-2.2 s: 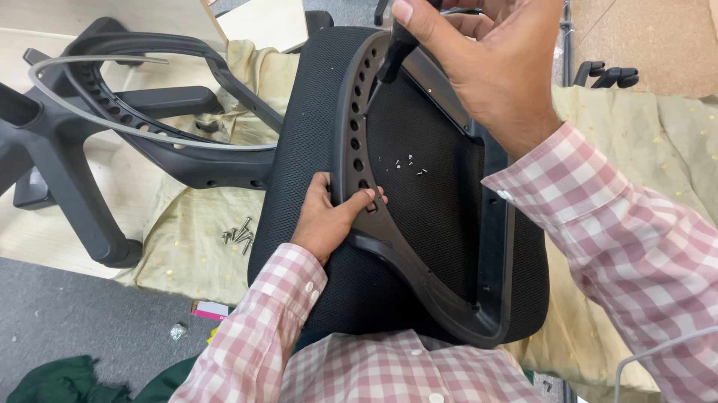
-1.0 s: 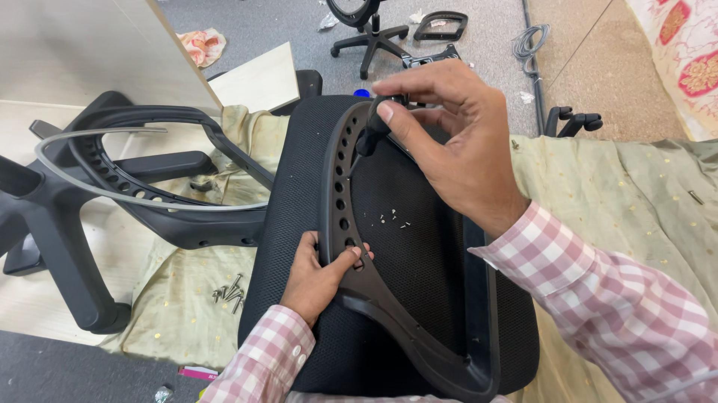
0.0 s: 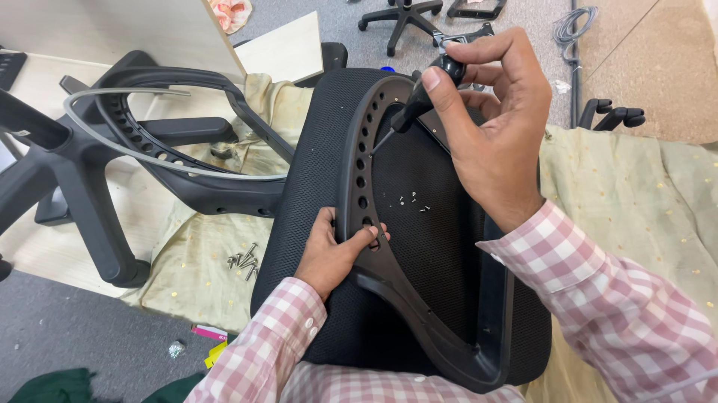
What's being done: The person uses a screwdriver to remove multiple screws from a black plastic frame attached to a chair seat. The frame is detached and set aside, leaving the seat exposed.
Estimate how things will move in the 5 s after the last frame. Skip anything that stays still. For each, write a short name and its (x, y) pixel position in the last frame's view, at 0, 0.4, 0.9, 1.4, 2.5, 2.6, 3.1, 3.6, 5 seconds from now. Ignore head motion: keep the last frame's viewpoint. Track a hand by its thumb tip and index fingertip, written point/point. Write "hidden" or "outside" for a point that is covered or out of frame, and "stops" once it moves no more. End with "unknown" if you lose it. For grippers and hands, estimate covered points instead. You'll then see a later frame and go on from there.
black-handled screwdriver: (420, 103) (418, 102) (418, 104) (409, 119) (410, 135) (408, 138) (404, 143) (407, 141) (392, 152)
black plastic armrest frame with holes: (379, 260) (380, 258) (383, 271) (383, 272) (383, 269) (381, 269) (380, 277) stops
left hand: (373, 227)/(355, 216) (373, 227)/(356, 216) (365, 224)/(359, 223) (374, 259)/(350, 270) (351, 181)/(324, 182) (349, 182)/(324, 180) (345, 189)/(322, 181) (345, 190)/(321, 182) (342, 181)/(348, 191)
right hand: (425, 70)/(448, 55) (426, 71)/(445, 62) (435, 75)/(457, 60) (419, 108)/(442, 68) (421, 110)/(449, 91) (422, 115)/(448, 88) (415, 121)/(442, 92) (419, 108)/(443, 96) (403, 127)/(416, 104)

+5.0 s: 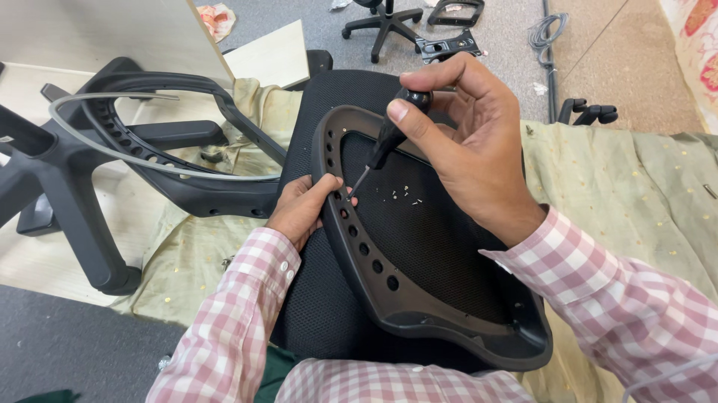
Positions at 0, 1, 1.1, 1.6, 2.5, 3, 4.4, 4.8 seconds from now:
black-handled screwdriver: (388, 139) (387, 144) (387, 146) (395, 144) (416, 158) (438, 237) (379, 200) (413, 247)
right hand: (398, 114)/(409, 92) (398, 114)/(418, 84) (396, 113)/(413, 86) (406, 124)/(416, 92) (431, 82)/(436, 85) (358, 193)/(364, 190) (351, 204)/(359, 196) (353, 212)/(355, 208)

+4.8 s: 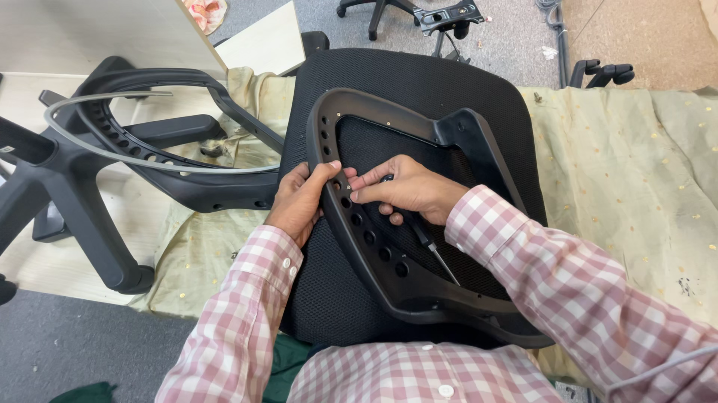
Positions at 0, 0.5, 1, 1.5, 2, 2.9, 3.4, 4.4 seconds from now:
black-handled screwdriver: (418, 228) (423, 227) (426, 225) (413, 226) (415, 226) (435, 224) (453, 247) (520, 314)
left hand: (334, 161)/(337, 168) (334, 165)/(337, 169) (327, 162)/(333, 166) (323, 161)/(334, 168) (322, 158)/(336, 165) (318, 154)/(326, 162) (318, 157)/(323, 162) (297, 156)/(337, 161)
right hand: (354, 198)/(357, 193) (347, 194)/(355, 197) (346, 191)/(352, 189) (346, 189)/(349, 194) (354, 190)/(350, 193) (398, 239)/(395, 236) (426, 269)/(417, 264) (494, 367)/(474, 290)

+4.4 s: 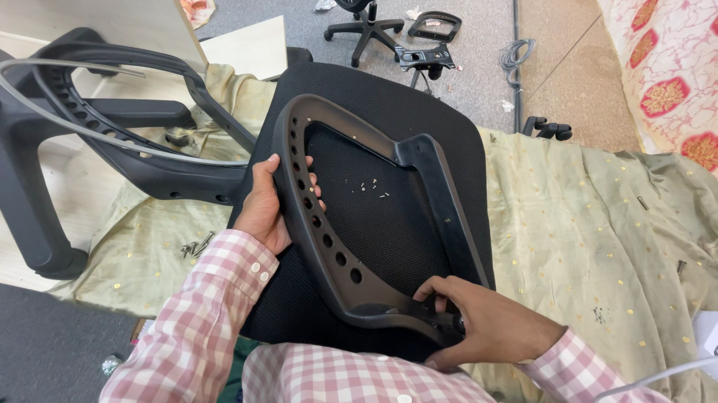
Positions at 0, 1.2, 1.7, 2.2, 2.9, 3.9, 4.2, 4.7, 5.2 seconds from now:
black-handled screwdriver: (460, 325) (477, 301) (476, 307) (473, 302) (393, 236) (368, 186) stops
black plastic armrest frame with holes: (343, 266) (341, 245) (346, 253) (344, 259) (348, 266) stops
small silver screw: (311, 189) (311, 189) (311, 189) (311, 189) (331, 177) stops
left hand: (273, 150)/(311, 162) (257, 187)/(331, 200) (263, 158)/(318, 179) (280, 149)/(315, 182) (293, 154)/(330, 175) (293, 160)/(322, 184) (294, 161)/(322, 185) (294, 160)/(323, 183) (295, 159)/(327, 178)
right hand: (432, 371)/(422, 301) (457, 343)/(422, 289) (458, 356)/(412, 292) (440, 345)/(410, 300) (335, 176)/(333, 179) (335, 183)/(335, 182) stops

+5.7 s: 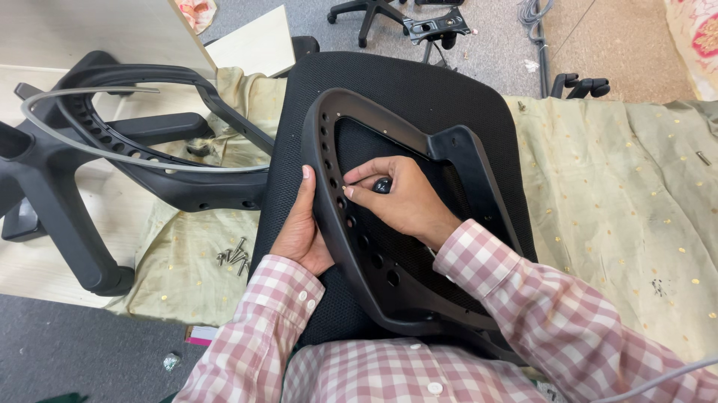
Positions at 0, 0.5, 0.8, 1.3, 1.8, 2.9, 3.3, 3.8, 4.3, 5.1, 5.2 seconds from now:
black-handled screwdriver: (383, 187) (396, 231) (395, 229) (391, 228) (394, 231) (387, 227) (403, 239) (390, 230) (389, 226) (377, 180) (375, 183)
left hand: (303, 167)/(336, 189) (303, 166)/(343, 189) (303, 168)/(344, 189) (301, 173)/(346, 191) (302, 168)/(339, 190) (300, 167)/(350, 192) (306, 172)/(347, 195) (303, 168)/(348, 193) (305, 168)/(355, 186) (309, 169)/(340, 185) (310, 169)/(340, 185)
right hand: (348, 194)/(348, 182) (351, 193)/(344, 195) (348, 190)/(342, 197) (348, 183)/(348, 200) (352, 192)/(341, 197) (344, 186)/(349, 202) (346, 193)/(348, 204) (344, 192)/(347, 206) (348, 185)/(354, 203) (350, 191)/(359, 187) (351, 193)/(359, 189)

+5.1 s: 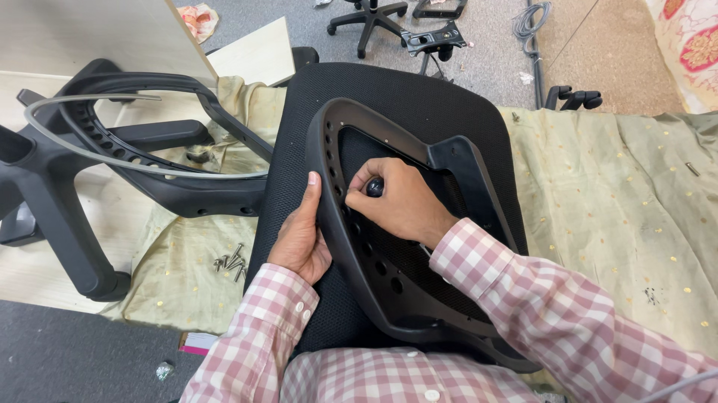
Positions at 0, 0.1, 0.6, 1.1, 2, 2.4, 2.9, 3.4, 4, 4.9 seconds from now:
black-handled screwdriver: (376, 188) (374, 191) (368, 203) (381, 207) (383, 203) (382, 196) (382, 196) (384, 199) (409, 235) (386, 231)
right hand: (350, 198)/(358, 195) (350, 201)/(358, 197) (346, 199)/(354, 199) (358, 209)/(355, 187) (354, 204)/(354, 188) (352, 192)/(355, 192) (350, 198)/(353, 183) (351, 199)/(350, 187) (352, 204)/(347, 207) (358, 188)/(360, 206)

